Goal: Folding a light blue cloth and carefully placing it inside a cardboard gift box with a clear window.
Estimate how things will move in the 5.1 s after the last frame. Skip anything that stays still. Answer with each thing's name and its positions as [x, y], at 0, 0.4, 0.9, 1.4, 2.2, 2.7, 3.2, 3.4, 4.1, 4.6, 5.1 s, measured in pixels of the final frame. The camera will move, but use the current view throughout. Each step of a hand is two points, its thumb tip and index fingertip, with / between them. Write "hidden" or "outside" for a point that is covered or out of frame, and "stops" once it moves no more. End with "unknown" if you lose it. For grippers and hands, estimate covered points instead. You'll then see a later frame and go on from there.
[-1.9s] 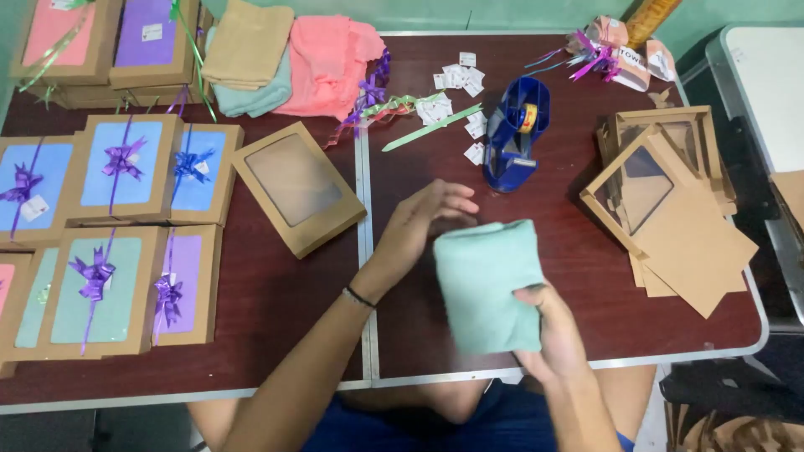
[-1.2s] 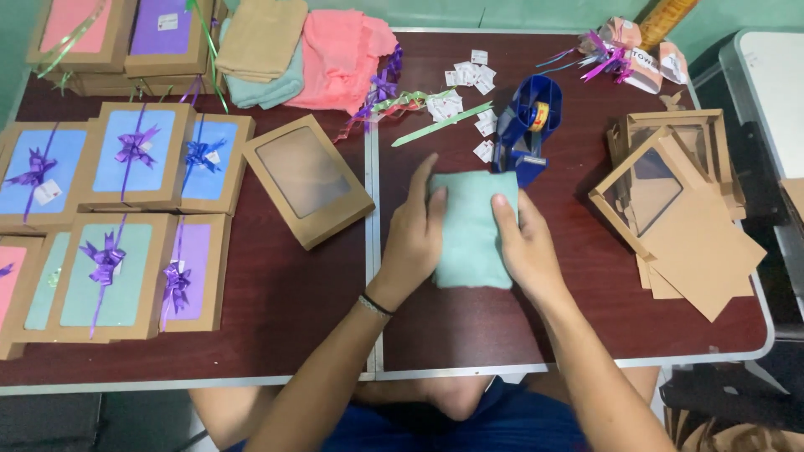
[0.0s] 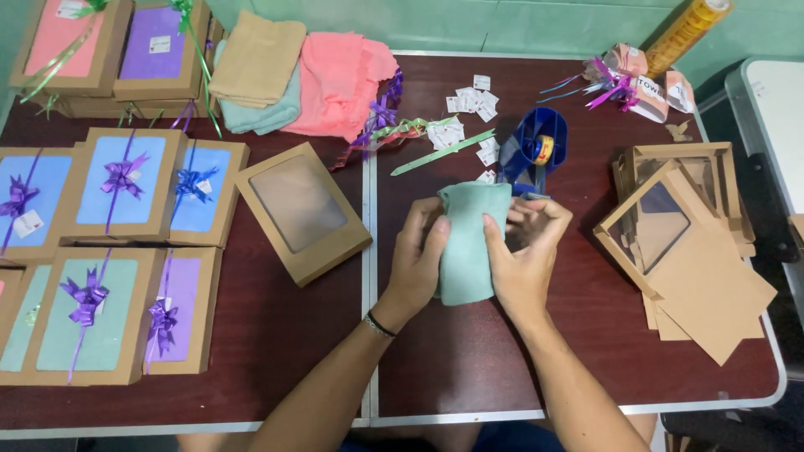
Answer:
light blue-green cloth: [470, 242] [472, 247] [455, 310] [465, 307] [477, 306] [471, 308] [476, 313] [476, 313] [472, 313] [474, 315] [489, 321]
left hand: [440, 220]/[449, 204] [465, 236]/[458, 213] [403, 313]/[388, 274] [457, 334]/[446, 280] [460, 335]/[453, 276] [446, 341]/[433, 277] [400, 366]/[431, 331] [383, 366]/[411, 345] [371, 359]/[400, 348] [364, 351]/[391, 352] [383, 323]/[390, 306]
right hand: [486, 215]/[532, 204] [489, 239]/[466, 257] [552, 324]/[577, 293] [544, 331]/[552, 319] [486, 306]/[506, 261] [508, 314]/[538, 266] [510, 369]/[513, 339] [541, 374]/[537, 351] [563, 364]/[550, 330] [583, 315]/[577, 299] [626, 298]/[625, 289]

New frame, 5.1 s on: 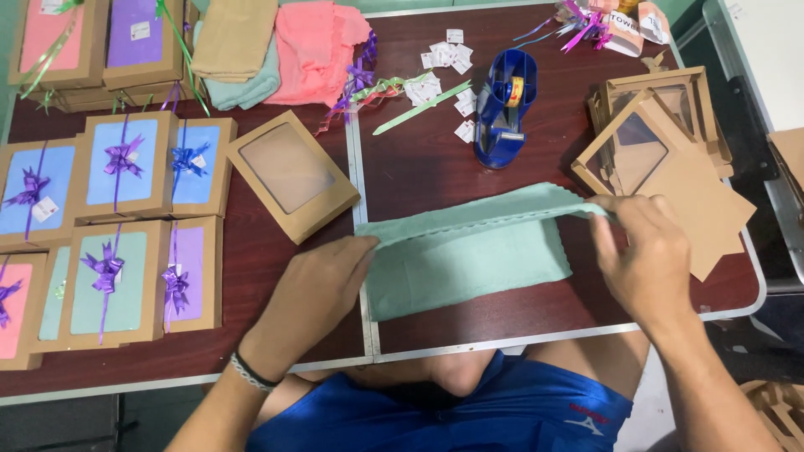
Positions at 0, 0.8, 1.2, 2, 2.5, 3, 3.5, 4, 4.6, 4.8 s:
light blue-green cloth: [467, 247] [416, 254] [436, 206] [431, 229] [412, 237] [412, 235] [409, 234] [410, 232] [416, 232] [418, 234]
left hand: [369, 258]/[376, 243] [311, 65]/[340, 43] [531, 187]/[577, 164] [414, 273]/[404, 223] [364, 249]/[345, 207] [453, 357]/[445, 305] [423, 350]/[420, 348] [429, 341]/[432, 344] [411, 338]/[423, 332] [403, 355]/[417, 328]
right hand: [594, 213]/[593, 205] [526, 416]/[532, 413] [463, 348]/[462, 331] [436, 303]/[445, 253] [400, 334]/[421, 275] [529, 272]/[530, 242] [529, 252]/[526, 240] [533, 247]/[535, 244] [544, 231]/[539, 235] [542, 209]/[546, 220]

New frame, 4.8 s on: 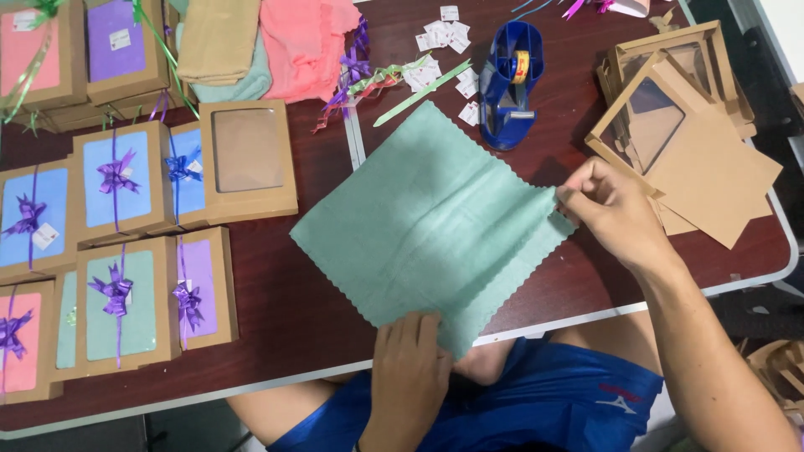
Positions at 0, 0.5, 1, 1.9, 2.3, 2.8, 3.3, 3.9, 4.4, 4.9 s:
left hand: [426, 350]/[438, 323] [441, 365]/[449, 360] [446, 365]/[447, 362] [473, 337]/[461, 279] [429, 225]/[402, 181] [445, 255]/[408, 211] [415, 239]/[390, 201] [396, 218]/[360, 179] [413, 217]/[357, 178] [421, 225]/[374, 181]
right hand: [560, 188]/[566, 200] [585, 208]/[572, 201] [575, 225]/[567, 213] [537, 252]/[540, 234] [468, 240]/[463, 196] [466, 242]/[459, 196] [415, 231]/[393, 184] [389, 168]/[388, 132] [400, 170]/[417, 117] [392, 171]/[409, 118]

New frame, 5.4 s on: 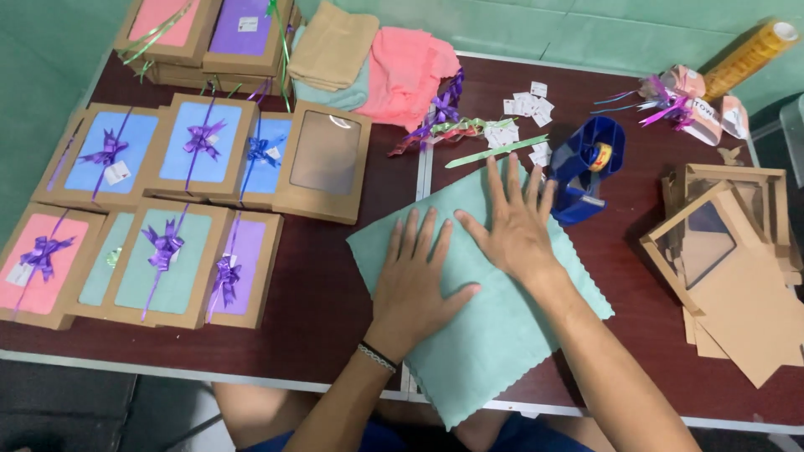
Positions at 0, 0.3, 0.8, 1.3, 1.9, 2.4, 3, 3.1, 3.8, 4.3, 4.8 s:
light blue-green cloth: [477, 282] [477, 284] [474, 279] [475, 278] [484, 284] [502, 346] [484, 327] stops
left hand: [480, 290]/[450, 224] [484, 314]/[444, 224] [479, 330]/[446, 221] [488, 318]/[445, 221] [509, 240]/[528, 206] [495, 326]/[474, 268] [476, 302]/[451, 248] [469, 301]/[448, 247] [471, 278]/[454, 235] [460, 277]/[431, 231] [468, 274]/[438, 224]
right hand: [455, 211]/[490, 160] [449, 222]/[452, 186] [448, 221]/[451, 182] [463, 212]/[466, 179] [480, 297]/[526, 257] [530, 331]/[539, 284] [502, 293]/[528, 250] [512, 291]/[544, 249] [503, 269]/[537, 236] [522, 276]/[553, 242] [505, 286]/[523, 246]

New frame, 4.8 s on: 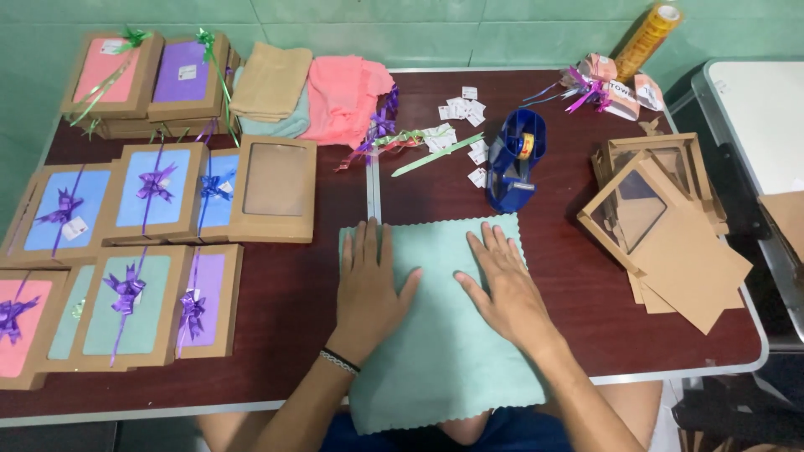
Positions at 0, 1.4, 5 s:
light blue-green cloth: [440, 320] [439, 319] [418, 287]
left hand: [420, 270]/[387, 229] [419, 265]/[388, 220] [384, 232]/[363, 191]

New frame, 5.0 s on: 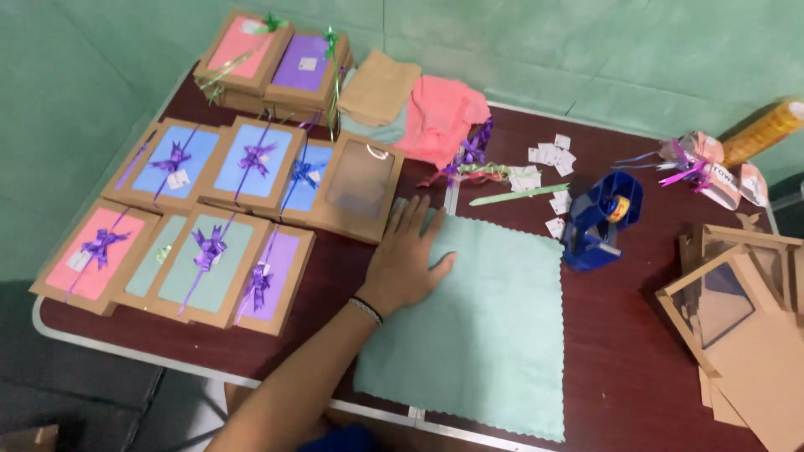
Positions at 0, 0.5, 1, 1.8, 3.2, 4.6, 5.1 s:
left hand: [456, 251]/[445, 207] [455, 248]/[447, 204] [442, 248]/[450, 218] [443, 327]/[443, 312] [449, 327]/[448, 292] [443, 353]/[430, 291] [437, 345]/[429, 286]

